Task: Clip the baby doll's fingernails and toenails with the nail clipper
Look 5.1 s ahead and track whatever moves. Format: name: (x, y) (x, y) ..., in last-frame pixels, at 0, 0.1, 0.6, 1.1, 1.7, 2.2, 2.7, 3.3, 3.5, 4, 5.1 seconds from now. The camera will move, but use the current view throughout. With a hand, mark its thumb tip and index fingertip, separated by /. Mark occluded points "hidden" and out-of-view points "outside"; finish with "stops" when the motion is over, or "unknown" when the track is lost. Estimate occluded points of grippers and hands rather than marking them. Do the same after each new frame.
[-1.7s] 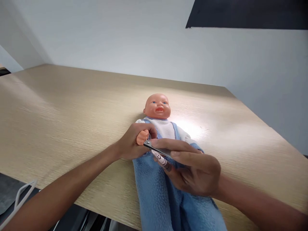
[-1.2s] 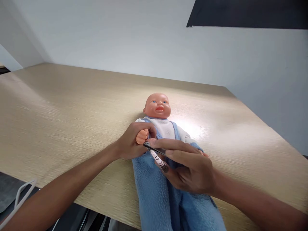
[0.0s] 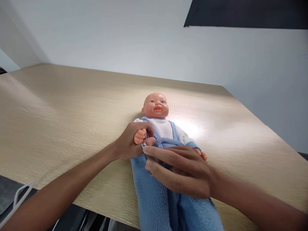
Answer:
metal nail clipper: (145, 148) (145, 147) (154, 153) (152, 153) (146, 149) (149, 172) (183, 183) (254, 149) (251, 152) (259, 156) (253, 151)
baby doll in blue overalls: (161, 159) (161, 159) (161, 159) (161, 160) (162, 160) (163, 153) (164, 147) (166, 149) (175, 150) (179, 158) (172, 158)
left hand: (154, 140)/(151, 141) (154, 140)/(151, 141) (153, 142)/(151, 141) (155, 141)/(151, 141) (156, 141)/(151, 141) (152, 141)/(150, 142) (142, 157)/(151, 138) (202, 164)/(194, 153) (220, 146)/(196, 141) (226, 153)/(205, 145) (228, 151)/(201, 142)
right hand: (156, 168)/(149, 167) (156, 167)/(148, 167) (158, 163)/(157, 155) (161, 161)/(156, 155) (157, 164)/(151, 164) (163, 184)/(159, 190) (233, 216)/(184, 183) (248, 157)/(254, 142) (242, 161)/(259, 148) (234, 163)/(278, 153) (241, 152)/(249, 143)

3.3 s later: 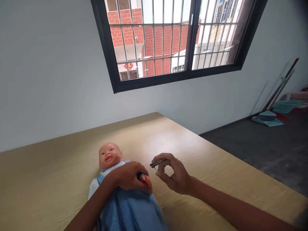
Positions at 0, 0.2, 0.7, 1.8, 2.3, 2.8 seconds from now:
metal nail clipper: (157, 164) (156, 167) (158, 168) (155, 167) (150, 162) (153, 172)
baby doll in blue overalls: (123, 198) (126, 195) (129, 201) (126, 205) stops
left hand: (151, 192)/(147, 184) (149, 170)/(142, 173) (153, 174)/(147, 173) (151, 172)/(143, 171) (153, 178)/(144, 177) (153, 177)/(146, 175)
right hand: (157, 171)/(156, 159) (157, 176)/(156, 163) (155, 180)/(159, 163) (152, 171)/(153, 162) (144, 167)/(146, 161) (150, 178)/(150, 164)

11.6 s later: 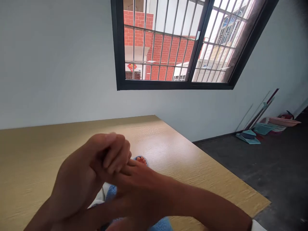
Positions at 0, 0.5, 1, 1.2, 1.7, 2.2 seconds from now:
metal nail clipper: hidden hidden (116, 199) (116, 199) (146, 161) (153, 160)
baby doll in blue overalls: (114, 192) (114, 192) (114, 192) (114, 192) (114, 192) (125, 182)
left hand: (117, 136)/(103, 166) (132, 155)/(108, 167) (122, 154)/(98, 158) (109, 137)/(80, 150) (138, 153)/(137, 157) (148, 165)/(149, 166)

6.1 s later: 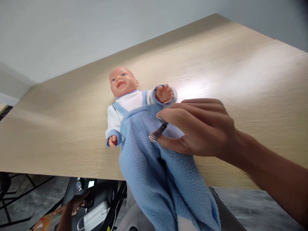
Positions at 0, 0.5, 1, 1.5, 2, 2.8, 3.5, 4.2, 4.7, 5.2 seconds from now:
metal nail clipper: (159, 131) (161, 127) (171, 98) (199, 72) (181, 86) (169, 92) (178, 79) (170, 83) (170, 79) (164, 89)
baby doll in blue overalls: (144, 135) (144, 135) (144, 135) (143, 125) (144, 123) (144, 123) (146, 124) stops
right hand: (157, 131)/(166, 128) (155, 130)/(162, 123) (168, 108)/(174, 91) (191, 79)/(208, 65) (170, 102)/(181, 79) (166, 100)/(167, 86) (164, 93)/(175, 70) (160, 92)/(164, 81) (165, 94)/(168, 69) (162, 97)/(160, 82)

